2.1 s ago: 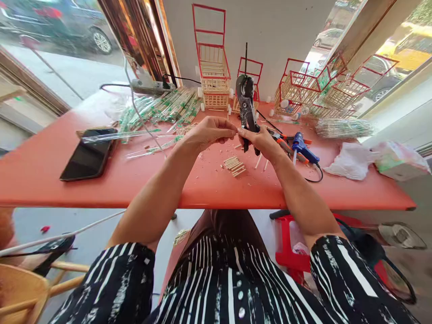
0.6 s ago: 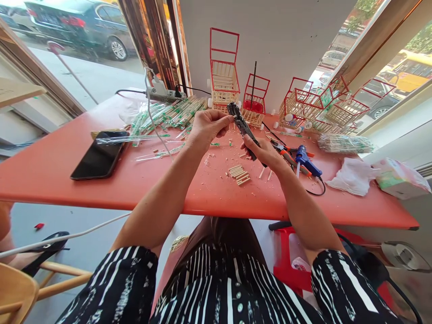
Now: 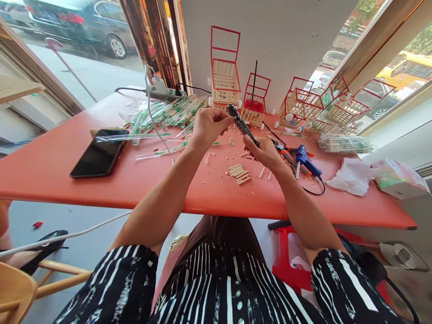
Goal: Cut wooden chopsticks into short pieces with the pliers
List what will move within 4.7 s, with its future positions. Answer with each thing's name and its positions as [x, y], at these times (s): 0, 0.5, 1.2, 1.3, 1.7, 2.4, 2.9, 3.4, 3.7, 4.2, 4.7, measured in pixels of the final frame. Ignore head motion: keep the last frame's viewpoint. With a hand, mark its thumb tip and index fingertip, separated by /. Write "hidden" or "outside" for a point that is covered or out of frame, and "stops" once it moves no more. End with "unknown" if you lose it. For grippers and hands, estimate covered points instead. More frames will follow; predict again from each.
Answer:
right hand: [242, 134]/[247, 153] [244, 134]/[258, 150] [245, 131]/[244, 152] [245, 132]/[244, 152] [244, 134]/[247, 153] [242, 135]/[256, 151] [245, 134]/[244, 154] [244, 136]/[248, 154] [243, 136]/[251, 154] [246, 132]/[242, 155] [244, 136]/[249, 153]

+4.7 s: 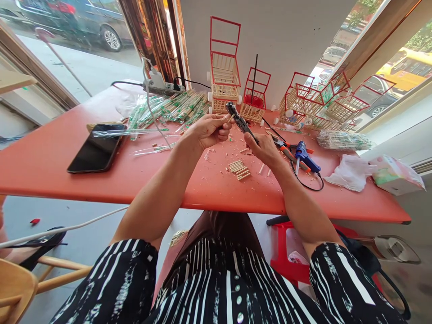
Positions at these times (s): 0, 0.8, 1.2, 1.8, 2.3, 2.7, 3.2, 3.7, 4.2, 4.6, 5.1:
short wooden chopstick piece: [231, 118] [231, 118] [230, 118] [231, 117] [230, 118] [235, 120] [230, 160] hidden hidden hidden hidden
left hand: [232, 115]/[232, 120] [231, 120]/[230, 119] [230, 121]/[230, 120] [232, 119]/[230, 119] [230, 121]/[229, 119] [235, 120]/[232, 125] [232, 157]/[232, 160] [231, 160]/[232, 162] [229, 157]/[240, 159] [229, 157]/[240, 162] [229, 155]/[236, 159]
right hand: [244, 131]/[249, 149] [244, 132]/[246, 148] [242, 134]/[253, 148] [243, 134]/[250, 146] [241, 133]/[252, 147] [252, 126]/[249, 147] [247, 129]/[248, 148] unknown

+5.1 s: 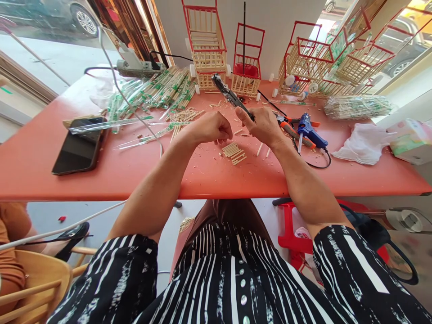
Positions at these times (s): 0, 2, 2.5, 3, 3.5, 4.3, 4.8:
black cutting pliers: [232, 97] [279, 67] [270, 70] [265, 74] [263, 75] [252, 85] [246, 88]
short wooden chopstick piece: hidden hidden hidden hidden [227, 103] [222, 143] [226, 144]
right hand: [232, 107]/[243, 127] [285, 69]/[261, 105] [277, 75]/[259, 109] [270, 78]/[256, 112] [269, 79]/[254, 112] [251, 90]/[247, 119] [247, 96]/[246, 122]

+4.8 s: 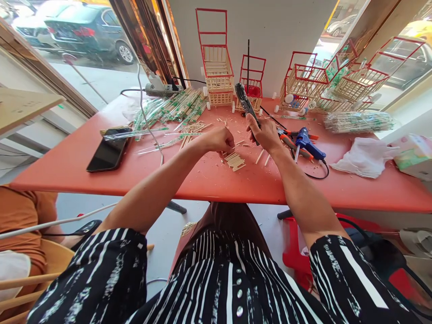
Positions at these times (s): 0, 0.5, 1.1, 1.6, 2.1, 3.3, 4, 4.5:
short wooden chopstick piece: [228, 153] [229, 153] [231, 150] [234, 141] [234, 135] hidden hidden [227, 141]
left hand: [229, 153]/[231, 153] [230, 151]/[232, 152] [232, 152]/[233, 153] [232, 148]/[232, 149] [232, 141]/[230, 143] [192, 139]/[196, 122] [241, 167]/[239, 170] [229, 148]/[224, 150]

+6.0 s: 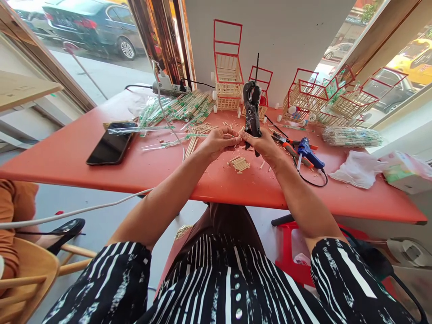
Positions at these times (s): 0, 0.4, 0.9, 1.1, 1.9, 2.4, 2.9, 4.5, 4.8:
black cutting pliers: [252, 112] [264, 108] [259, 109] [259, 109] [256, 110] [249, 113] [262, 109] [302, 104] [291, 101]
short wooden chopstick piece: [240, 134] [245, 134] [244, 133] [244, 132] [243, 133] [240, 132] [242, 130] [268, 120] [266, 117]
left hand: [248, 140]/[237, 137] [248, 146]/[245, 143] [246, 143]/[244, 145] [246, 142]/[244, 146] [243, 135]/[237, 135] [243, 141]/[235, 134] [241, 141]/[237, 134] [209, 103]/[202, 86] [201, 106]/[192, 84]
right hand: [235, 131]/[243, 139] [241, 123]/[249, 134] [238, 125]/[247, 137] [237, 124]/[246, 137] [237, 127]/[245, 136] [235, 131]/[243, 138] [242, 119]/[246, 129] [278, 103]/[279, 116] [263, 108]/[268, 118]

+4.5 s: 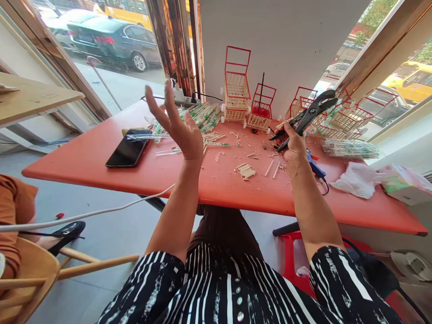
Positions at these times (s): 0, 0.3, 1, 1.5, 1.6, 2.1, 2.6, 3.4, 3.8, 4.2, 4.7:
black cutting pliers: [304, 119] [294, 117] [267, 122] [266, 122] [266, 123] [257, 124] [253, 136] [240, 144] stops
short wooden chopstick piece: [272, 131] [271, 129] [250, 140] [250, 140] [250, 140] [246, 140] [240, 126] [228, 141] stops
left hand: [221, 116]/[216, 101] [213, 118]/[207, 99] [248, 151]/[246, 147] [251, 149]/[247, 151] [251, 150]/[247, 151] [254, 148]/[243, 146] [244, 137]/[241, 133] [230, 150]/[230, 148] [229, 151]/[229, 148] [228, 152]/[228, 150] [227, 150]/[228, 145]
right hand: [282, 118]/[282, 128] [269, 121]/[272, 130] [247, 135]/[252, 143] [246, 136]/[252, 144] [247, 136]/[251, 143] [239, 139]/[248, 148] [249, 142]/[248, 153] [239, 154]/[255, 161] [237, 154]/[255, 160] [236, 155]/[255, 161] [236, 152]/[251, 164]

